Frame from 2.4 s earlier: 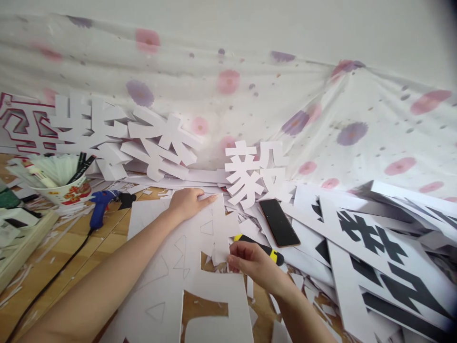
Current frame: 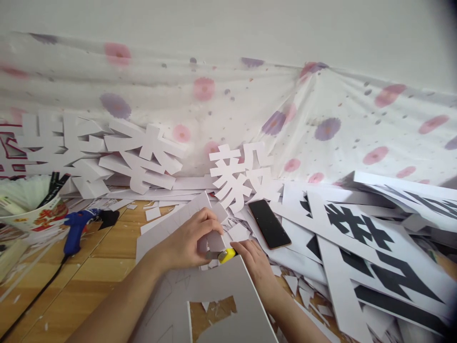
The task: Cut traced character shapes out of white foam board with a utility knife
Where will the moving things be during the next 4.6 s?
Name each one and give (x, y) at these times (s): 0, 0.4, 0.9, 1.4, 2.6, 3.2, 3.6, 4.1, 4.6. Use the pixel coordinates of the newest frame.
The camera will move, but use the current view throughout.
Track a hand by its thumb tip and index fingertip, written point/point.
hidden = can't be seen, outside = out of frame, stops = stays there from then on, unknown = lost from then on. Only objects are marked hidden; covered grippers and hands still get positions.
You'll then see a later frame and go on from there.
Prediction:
yellow and black utility knife: (237, 255) (239, 253) (249, 252) (249, 249) (236, 258) (237, 258) (237, 258) (235, 260) (234, 261)
left hand: (218, 255)/(223, 238) (214, 254)/(224, 239) (205, 252)/(223, 238) (203, 252)/(223, 237) (207, 255)/(221, 242) (207, 256)/(220, 242) (210, 257)/(221, 243) (209, 259)/(222, 245) (214, 259)/(221, 245)
right hand: (237, 263)/(228, 246) (238, 262)/(231, 245) (244, 258)/(241, 241) (243, 253)/(242, 237) (233, 264)/(223, 257) (234, 264)/(224, 258) (235, 265)/(222, 257) (235, 269)/(220, 259) (235, 269)/(220, 258)

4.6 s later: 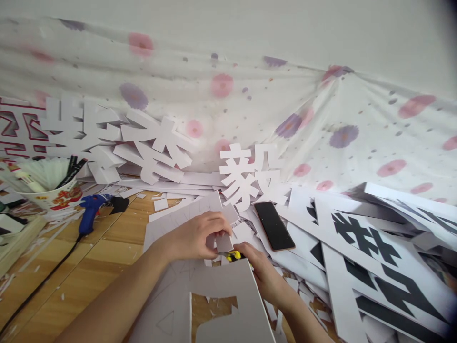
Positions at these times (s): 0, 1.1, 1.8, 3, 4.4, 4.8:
white foam board with traced character: (196, 276) (185, 275) (177, 284) (184, 281) stops
yellow and black utility knife: (241, 256) (242, 259) (242, 267) (251, 257) (247, 257) (243, 259)
left hand: (223, 252)/(231, 240) (212, 261)/(226, 234) (209, 206)/(201, 218) (215, 203)/(211, 216) (216, 203)/(209, 217) (215, 201)/(206, 217)
right hand: (241, 265)/(227, 252) (229, 256)/(234, 252) (237, 256)/(236, 260) (239, 255)/(237, 254) (236, 255)/(234, 255) (231, 258)/(231, 260)

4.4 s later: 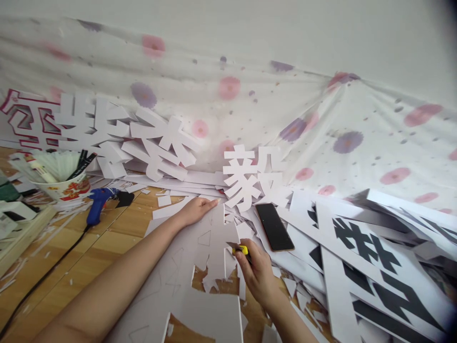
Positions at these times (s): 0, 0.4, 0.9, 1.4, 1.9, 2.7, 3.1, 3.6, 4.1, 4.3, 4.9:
white foam board with traced character: (186, 274) (183, 273) (185, 269) (187, 268) (188, 268) (188, 268) (170, 265) (169, 259) (219, 204) (237, 199) (239, 200)
yellow and black utility knife: (247, 253) (243, 256) (244, 263) (236, 267) (238, 263) (248, 260) (257, 254) (239, 271) (261, 263) (267, 258) (251, 256)
left hand: (218, 201)/(211, 214) (218, 199)/(209, 214) (214, 196)/(201, 208) (217, 198)/(203, 209) (217, 198)/(206, 211) (216, 197)/(202, 208) (215, 194)/(196, 202) (216, 188)/(196, 196) (221, 203)/(219, 203) (231, 236)/(228, 234) (215, 222)/(211, 219)
right hand: (237, 251)/(235, 252) (231, 254)/(231, 256) (235, 260)/(231, 243) (231, 264)/(224, 252) (232, 259)/(227, 254) (240, 255)/(238, 247) (253, 244)/(252, 242) (225, 275)/(228, 264) (248, 250)/(255, 251) (254, 247)/(261, 247) (245, 255)/(241, 252)

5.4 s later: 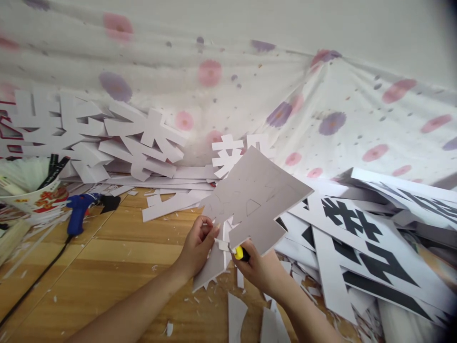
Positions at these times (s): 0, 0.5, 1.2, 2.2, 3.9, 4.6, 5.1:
white foam board with traced character: (248, 208) (251, 211) (251, 211) (251, 210) (248, 209) (261, 222) (247, 205)
yellow and black utility knife: (245, 255) (246, 254) (251, 249) (251, 248) (254, 239) (245, 239) (249, 246)
left hand: (218, 227)/(212, 230) (220, 229)/(213, 234) (220, 229)/(212, 236) (221, 230)/(213, 238) (219, 227)/(210, 236) (224, 234)/(214, 241) (214, 225)/(206, 232)
right hand: (240, 249)/(237, 251) (238, 247)/(234, 245) (239, 241)/(234, 239) (239, 241)/(234, 235) (244, 238)/(248, 250) (244, 245)/(237, 247) (239, 244)/(237, 244)

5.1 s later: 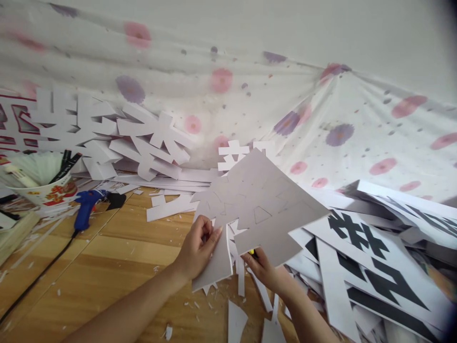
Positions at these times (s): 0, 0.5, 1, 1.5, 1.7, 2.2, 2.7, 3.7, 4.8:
white foam board with traced character: (253, 212) (257, 211) (264, 216) (262, 214) (264, 217) (262, 214) (263, 216) (212, 192) (209, 204)
yellow and black utility knife: (253, 252) (253, 288) (254, 292) (251, 290) (254, 294) (251, 290) (254, 295) (250, 245) (241, 262)
left hand: (219, 229)/(210, 235) (218, 229)/(209, 232) (220, 230)/(210, 233) (221, 232)/(211, 234) (220, 231)/(210, 233) (219, 231)/(210, 233) (218, 230)/(209, 233) (216, 226)/(205, 213) (219, 227)/(205, 228)
right hand: (242, 250)/(240, 249) (236, 260)/(240, 285) (232, 268)/(237, 286) (230, 264)/(237, 286) (230, 271)/(237, 289) (230, 264)/(237, 288) (230, 273)/(238, 289) (249, 251)/(238, 230) (229, 271)/(225, 247)

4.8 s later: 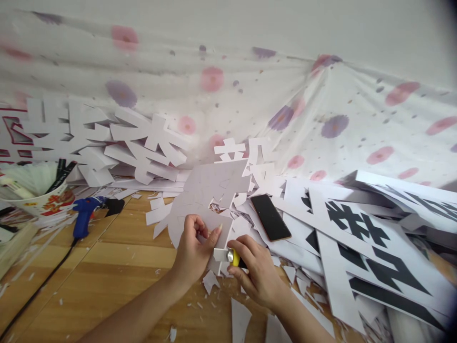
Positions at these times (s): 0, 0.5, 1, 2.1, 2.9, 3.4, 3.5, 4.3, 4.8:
white foam board with traced character: (206, 205) (206, 207) (209, 205) (211, 198) (211, 195) (171, 214) (149, 183) (150, 244) (156, 251)
yellow and black utility knife: (240, 260) (241, 256) (250, 246) (272, 247) (271, 251) (222, 268) (215, 265) (214, 276) (180, 285)
left hand: (217, 227)/(203, 228) (217, 227)/(203, 230) (217, 228)/(204, 233) (220, 240)/(208, 244) (191, 229)/(189, 224) unknown
right hand: (228, 271)/(224, 247) (232, 264)/(227, 244) (241, 252)/(236, 235) (271, 226)/(268, 220) (260, 230)/(267, 224) (211, 241)/(221, 233) (205, 238)/(215, 231) (202, 254)/(209, 251) (175, 289)/(168, 274)

